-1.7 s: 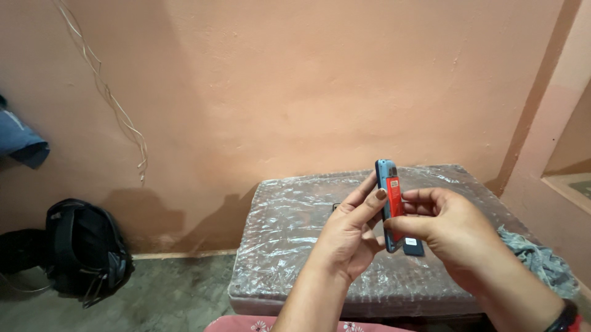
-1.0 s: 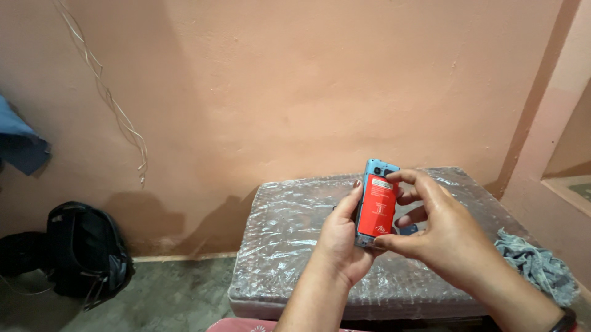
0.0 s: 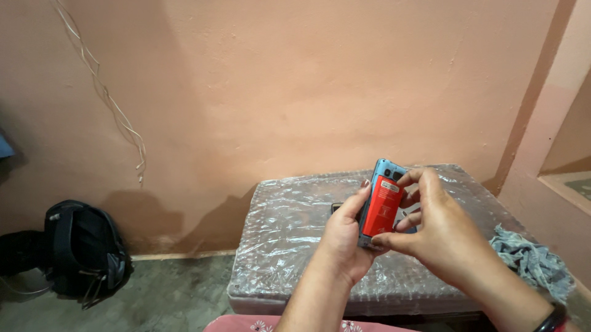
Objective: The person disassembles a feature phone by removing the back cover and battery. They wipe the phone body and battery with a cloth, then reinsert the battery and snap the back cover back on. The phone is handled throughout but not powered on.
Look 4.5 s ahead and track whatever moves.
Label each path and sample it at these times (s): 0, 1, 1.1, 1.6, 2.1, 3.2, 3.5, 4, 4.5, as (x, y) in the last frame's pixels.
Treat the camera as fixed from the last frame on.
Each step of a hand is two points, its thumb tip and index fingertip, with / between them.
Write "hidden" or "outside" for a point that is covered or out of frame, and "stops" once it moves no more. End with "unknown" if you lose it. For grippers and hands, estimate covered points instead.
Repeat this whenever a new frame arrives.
blue feature phone: (381, 205) (378, 203) (378, 203) (379, 200) (381, 197) (390, 202) (391, 204) (398, 195) (409, 191)
red phone battery: (382, 207) (378, 206) (380, 206) (379, 201) (379, 205) (385, 208) (386, 210) (392, 196) (406, 199)
left hand: (362, 186)/(387, 188) (358, 186)/(386, 186) (356, 186)/(381, 185) (356, 182)/(369, 178) (376, 186)/(376, 185) (378, 188)/(382, 189) (379, 188)/(382, 193) (386, 193)/(361, 165) (443, 233)/(397, 173)
right hand: (368, 238)/(401, 183) (363, 235)/(394, 188) (374, 221)/(402, 193) (390, 211)/(391, 210) (390, 211)/(392, 201) (398, 214)/(386, 197) (398, 216)/(387, 198) (408, 201)/(395, 188) (429, 193)/(414, 190)

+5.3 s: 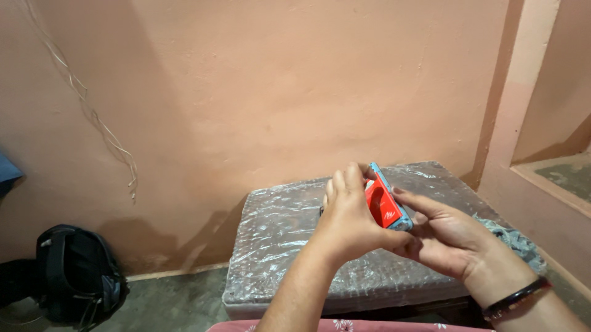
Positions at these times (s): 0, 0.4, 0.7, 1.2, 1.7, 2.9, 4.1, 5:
blue feature phone: (386, 197) (393, 211) (392, 213) (393, 214) (393, 212) (396, 212) (413, 229) (433, 236)
red phone battery: (381, 204) (388, 216) (388, 217) (387, 217) (387, 217) (385, 217) (362, 225) (398, 243)
left hand: (410, 247)/(367, 176) (413, 259)/(375, 186) (414, 264)/(373, 189) (416, 267)/(373, 190) (416, 267)/(370, 186) (413, 259)/(363, 185) (352, 219)/(352, 210) (396, 241)/(397, 232)
right hand: (401, 191)/(380, 194) (396, 187)/(374, 190) (396, 190)/(374, 188) (394, 190)/(372, 185) (393, 190)/(370, 183) (397, 192)/(376, 180) (417, 220)/(399, 220) (442, 245)/(436, 235)

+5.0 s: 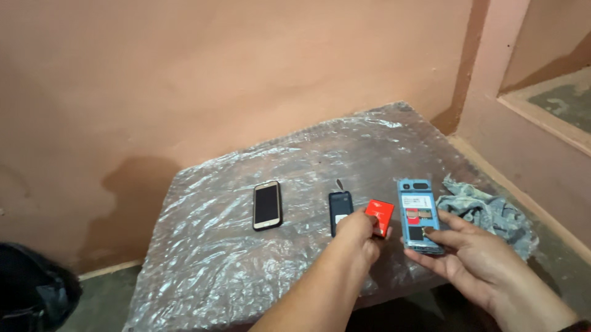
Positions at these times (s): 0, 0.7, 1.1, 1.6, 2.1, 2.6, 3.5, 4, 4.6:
blue feature phone: (419, 216) (417, 218) (419, 219) (394, 207) (395, 202) (374, 205) (290, 249) outside (184, 316)
red phone battery: (378, 218) (379, 223) hidden hidden hidden (396, 239) stops
blue-grey cloth rag: (488, 214) (488, 214) (488, 214) (484, 208) (497, 212) (455, 220) (30, 225) (67, 197) (141, 201)
left hand: (374, 216)/(376, 202) (367, 223)/(366, 217) (394, 191)/(388, 196) (385, 185)/(403, 193) (375, 174)/(404, 186) (352, 171)/(380, 190) (39, 159)/(182, 86) outside/(148, 121) outside/(236, 138)
right hand: (432, 230)/(424, 211) (429, 229)/(417, 222) (429, 227)/(421, 218) (456, 231)/(457, 212) (479, 240)/(502, 215) (496, 182)/(466, 185) (180, 240)/(175, 128) (101, 92)/(152, 1) (170, 108)/(210, 28)

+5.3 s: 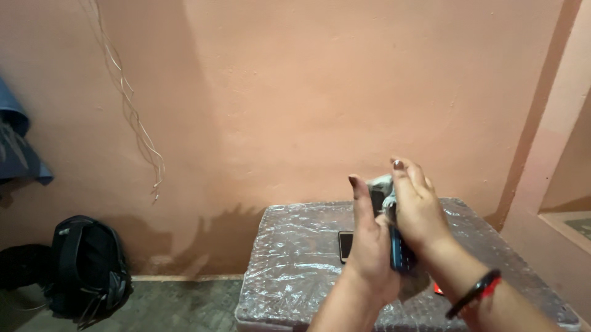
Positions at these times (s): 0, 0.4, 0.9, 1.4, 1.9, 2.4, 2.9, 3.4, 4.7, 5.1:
blue feature phone: (397, 238) (412, 243) (380, 231) (393, 219) (361, 195) (366, 223) (371, 202) (375, 226) (371, 207) (367, 220)
blue-grey cloth rag: (383, 196) (400, 197) (445, 228) (375, 214) (353, 222) (434, 209) (382, 225) (398, 215) (384, 230) (439, 234)
left hand: (350, 179)/(428, 188) (422, 221)/(428, 216) (360, 199)/(375, 213) (362, 199)/(406, 194) (333, 207)/(370, 194) (350, 206)/(371, 193) (349, 192)/(370, 178) (362, 192)/(381, 175) (354, 195)/(371, 177) (337, 188)/(357, 167)
right hand: (401, 168)/(396, 162) (423, 180)/(412, 188) (476, 185)/(451, 181) (397, 205)/(383, 182) (375, 223)/(361, 194) (452, 198)/(455, 182) (385, 223)/(387, 209) (393, 211)/(401, 208) (379, 225)/(388, 224) (460, 194)/(448, 191)

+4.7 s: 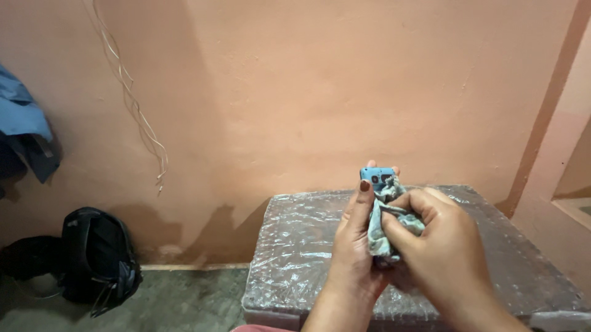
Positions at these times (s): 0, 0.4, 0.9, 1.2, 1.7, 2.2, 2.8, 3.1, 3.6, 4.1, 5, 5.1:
blue feature phone: (379, 198) (374, 212) (380, 201) (380, 201) (381, 207) (402, 241) (372, 180) (388, 189) (432, 221) (441, 252) (460, 258) (466, 264)
blue-grey cloth rag: (392, 221) (450, 225) (408, 228) (414, 224) (422, 221) (400, 182) (394, 205) (396, 224) (444, 272) (486, 275) (517, 277) (515, 278)
left hand: (361, 186)/(379, 167) (344, 179)/(364, 156) (348, 167)/(372, 141) (350, 166)/(374, 140) (350, 174)/(372, 152) (386, 186)/(408, 183) (347, 170)/(356, 155) (366, 179)/(373, 167) (398, 206)/(400, 195) (411, 248)/(409, 249) (440, 258)/(430, 253) (446, 264)/(436, 258)
right hand: (387, 216)/(396, 215) (473, 183)/(459, 180) (414, 227)/(399, 216) (416, 221)/(406, 210) (426, 210)/(416, 198) (395, 165)/(396, 155) (409, 190)/(403, 193) (384, 222)/(408, 229) (441, 239)/(436, 240) (482, 260)/(476, 255) (527, 280)/(525, 271) (528, 280)/(525, 275)

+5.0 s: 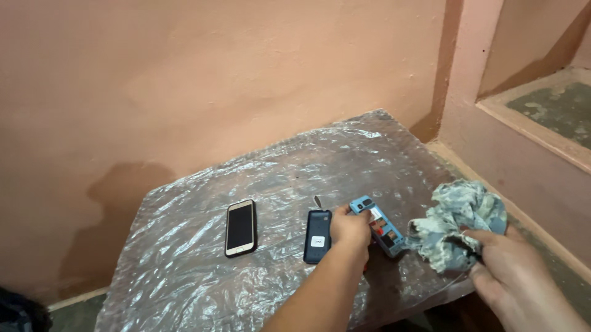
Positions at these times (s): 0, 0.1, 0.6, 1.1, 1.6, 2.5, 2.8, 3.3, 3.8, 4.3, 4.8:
red phone battery: (362, 261) (362, 261) (362, 261) (349, 241) (358, 235) (366, 313) (381, 310) (443, 284) (377, 270) (346, 263) (348, 261)
blue-grey cloth rag: (457, 224) (455, 225) (447, 231) (434, 230) (421, 221) (416, 252) (398, 251) (434, 197) (410, 202) (402, 252) (398, 228)
left hand: (368, 214)/(358, 209) (377, 219)/(366, 212) (369, 249)/(352, 237) (368, 256)/(334, 239) (352, 216)/(373, 213) (375, 260)/(389, 245) (377, 232)/(401, 228) (426, 229)/(449, 218) (404, 241)/(430, 240) (350, 244)/(347, 238) (343, 255)/(345, 242)
right hand: (469, 228)/(467, 212) (470, 228)/(468, 218) (463, 232)/(460, 224) (447, 229)/(445, 218) (428, 210)/(427, 196) (421, 227)/(418, 219) (421, 252)/(413, 211) (437, 240)/(446, 201) (420, 236)/(419, 196) (423, 215)/(410, 216) (423, 214)/(409, 207)

